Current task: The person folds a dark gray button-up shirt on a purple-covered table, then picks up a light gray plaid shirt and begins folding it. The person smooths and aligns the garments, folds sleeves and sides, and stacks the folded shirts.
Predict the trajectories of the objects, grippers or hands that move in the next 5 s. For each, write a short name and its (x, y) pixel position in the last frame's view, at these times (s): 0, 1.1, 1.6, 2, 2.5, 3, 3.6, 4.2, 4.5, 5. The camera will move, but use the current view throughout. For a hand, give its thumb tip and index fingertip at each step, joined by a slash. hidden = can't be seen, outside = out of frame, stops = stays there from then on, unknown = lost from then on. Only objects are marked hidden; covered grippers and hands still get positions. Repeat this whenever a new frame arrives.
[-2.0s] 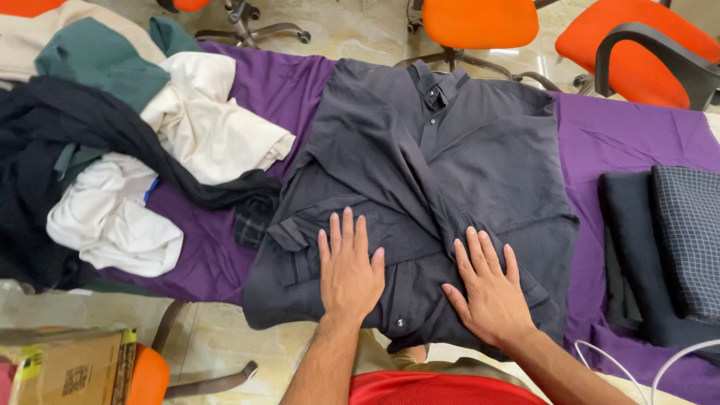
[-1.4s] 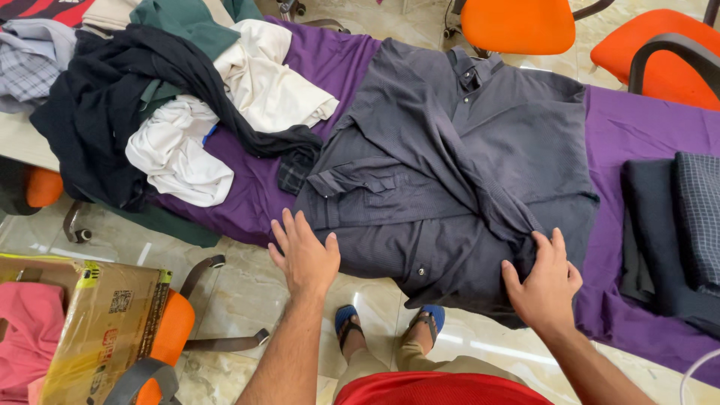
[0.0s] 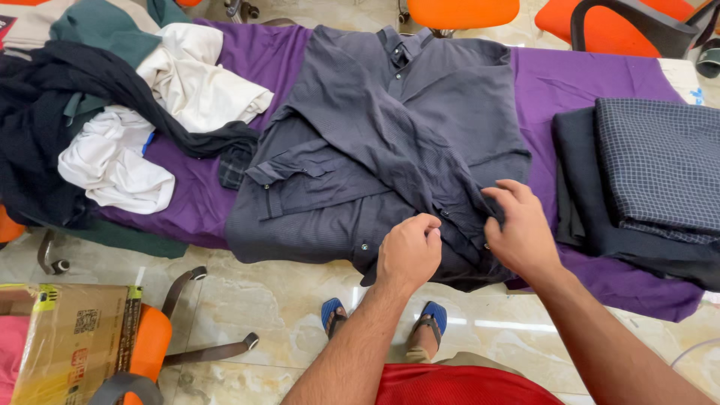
dark gray button-up shirt: (382, 158) (392, 163) (402, 158) (399, 152) (379, 161) (398, 159) (398, 159) (396, 158) (402, 161) (406, 157)
black garment with plaid cuff: (45, 101) (45, 101) (45, 101) (45, 101) (45, 101) (45, 101) (45, 101) (79, 125) (101, 124) (94, 116)
left hand: (434, 231)/(435, 225) (398, 142)/(408, 143) (367, 126)/(385, 135) (328, 132)/(343, 131) (304, 219)/(288, 199) (296, 252)/(272, 226) (272, 199)/(261, 175) (269, 159)/(269, 152) (187, 106)/(151, 86) (290, 170)/(284, 154)
right hand: (492, 220)/(489, 192) (405, 159)/(403, 131) (416, 208)/(442, 175) (449, 216)/(483, 189) (450, 241)/(483, 212) (385, 283)/(383, 252) (288, 215)/(278, 174) (263, 226)/(271, 158) (259, 221)/(279, 173) (258, 242)/(280, 210)

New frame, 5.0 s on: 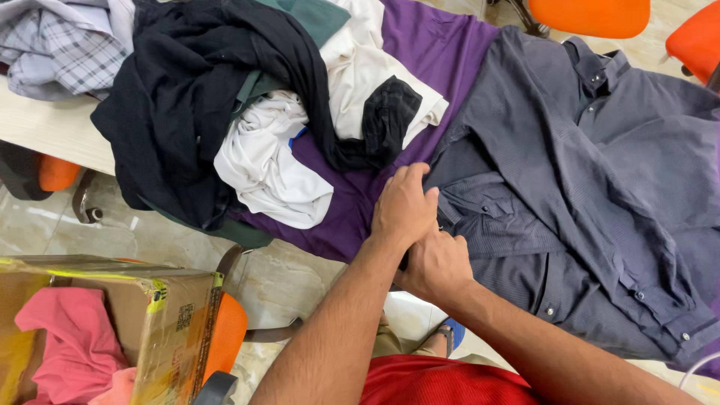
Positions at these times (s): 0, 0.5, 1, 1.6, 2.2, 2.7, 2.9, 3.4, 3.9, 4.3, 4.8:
dark gray button-up shirt: (568, 197) (569, 198) (581, 198) (574, 200) (585, 183) (615, 199) (610, 192) (612, 201) (615, 208) stops
left hand: (435, 190)/(424, 166) (468, 125)/(439, 112) (479, 117)/(475, 119) (558, 142)/(545, 99) (566, 264)/(557, 215) (524, 278)/(499, 234) (523, 275)/(490, 237) (509, 350)/(498, 344) (492, 346)/(472, 325) (488, 367)/(484, 352) (504, 374)/(510, 355)
right hand: (388, 271)/(411, 234) (433, 263)/(437, 266) (454, 239)/(470, 248) (536, 343)/(519, 327) (566, 318)/(551, 320) (534, 265)/(535, 238) (530, 256)/(533, 236) (505, 264)/(534, 236) (495, 345)/(491, 342) (488, 374)/(493, 357) (512, 374)/(512, 366)

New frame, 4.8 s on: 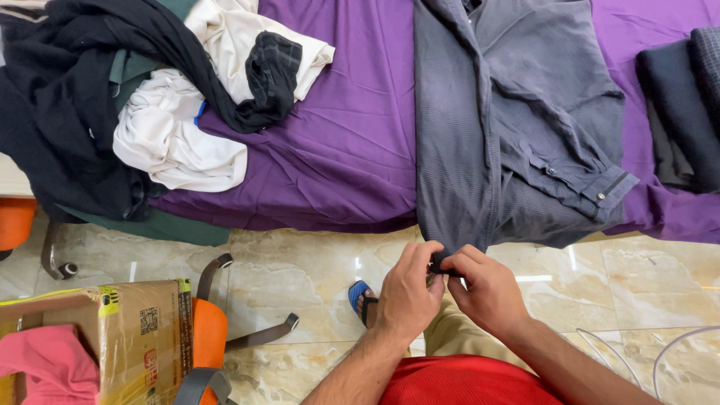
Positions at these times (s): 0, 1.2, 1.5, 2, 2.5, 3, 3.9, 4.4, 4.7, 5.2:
dark gray button-up shirt: (512, 113) (514, 101) (511, 100) (502, 104) (500, 103) (505, 107) (502, 118) (493, 110) (471, 114) (477, 130)
left hand: (439, 276)/(438, 257) (454, 167)/(453, 134) (444, 180)/(434, 143) (482, 123)/(460, 86) (454, 42)/(424, 16) (470, 22)/outside (525, 216)/(515, 182) (576, 115)/(599, 98) (546, 107)/(552, 103) (521, 92)/(522, 89)
right hand: (452, 278)/(448, 269) (455, 184)/(446, 142) (443, 146)/(447, 111) (435, 124)/(437, 85) (439, 130)/(442, 87) (444, 132)/(445, 89) (547, 208)/(564, 171) (571, 201)/(602, 182) (546, 194)/(577, 168) (568, 216)/(580, 194)

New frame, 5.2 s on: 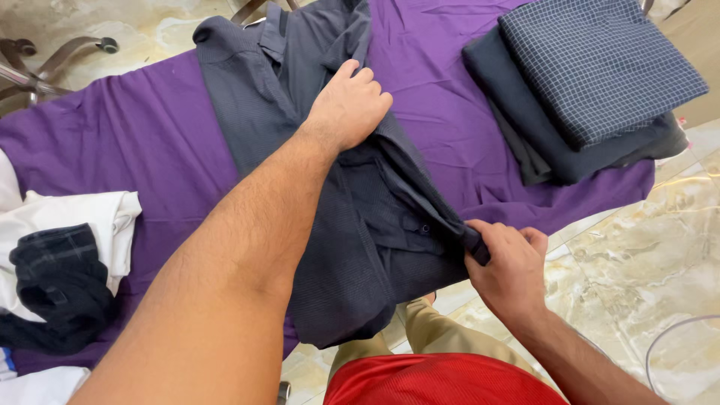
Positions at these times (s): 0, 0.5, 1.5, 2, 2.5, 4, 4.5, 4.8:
dark gray button-up shirt: (343, 180) (347, 171) (336, 176) (326, 169) (326, 182) (328, 181) (327, 189) (344, 197)
left hand: (375, 111)/(375, 107) (355, 115)/(357, 107) (338, 68)/(302, 50) (301, 63)/(284, 42) (315, 28)/(318, 38) (354, 72)/(320, 35) (403, 234)/(369, 194) (375, 258)/(330, 231)
right hand: (465, 248)/(467, 225) (459, 280)/(469, 242) (375, 208)/(402, 189) (350, 238)/(375, 229) (335, 137)/(334, 84) (332, 148)/(324, 104) (391, 244)/(378, 191) (421, 255)/(432, 201)

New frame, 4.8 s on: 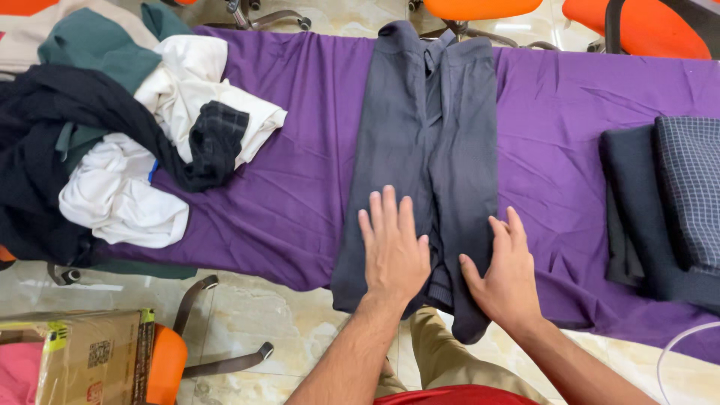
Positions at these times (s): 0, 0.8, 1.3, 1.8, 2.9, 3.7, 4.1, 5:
dark gray button-up shirt: (425, 180) (426, 201) (427, 209) (428, 144) (435, 139) (431, 140) stops
left hand: (425, 239)/(403, 199) (371, 294)/(373, 285) (349, 324)/(362, 285) (342, 137)/(345, 141) (383, 135)/(359, 127) (362, 122)/(362, 119) (405, 131)/(405, 130) (401, 170)/(398, 131)
right hand: (464, 259)/(496, 218) (476, 304)/(470, 302) (500, 344)/(505, 295) (532, 147)/(514, 147) (483, 131)/(486, 135) (497, 123)/(504, 135) (434, 135)/(431, 129) (446, 170)/(453, 133)

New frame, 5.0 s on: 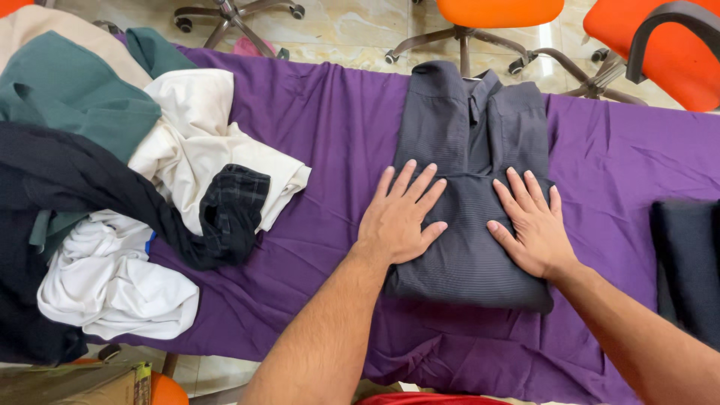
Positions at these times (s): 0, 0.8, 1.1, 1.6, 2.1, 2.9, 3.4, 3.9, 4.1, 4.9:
dark gray button-up shirt: (472, 191) (469, 186) (473, 180) (559, 87) (477, 229) (475, 233) (475, 229) (485, 157) (477, 160) (474, 170)
left hand: (443, 227)/(440, 180) (413, 240)/(366, 221) (422, 220)/(391, 215) (465, 81)/(470, 63) (416, 290)/(387, 265) (404, 287)/(451, 277) (383, 295)/(425, 266) (418, 148)/(407, 151) (424, 169)/(395, 149) (429, 129)/(388, 132)
right hand: (491, 225)/(498, 181) (524, 252)/(525, 248) (528, 220)/(510, 220) (659, 53)/(633, 63) (540, 294)/(523, 284) (565, 319)/(516, 267) (564, 320)/(521, 257) (592, 160)/(547, 169) (538, 180)/(530, 180) (531, 126)/(525, 148)

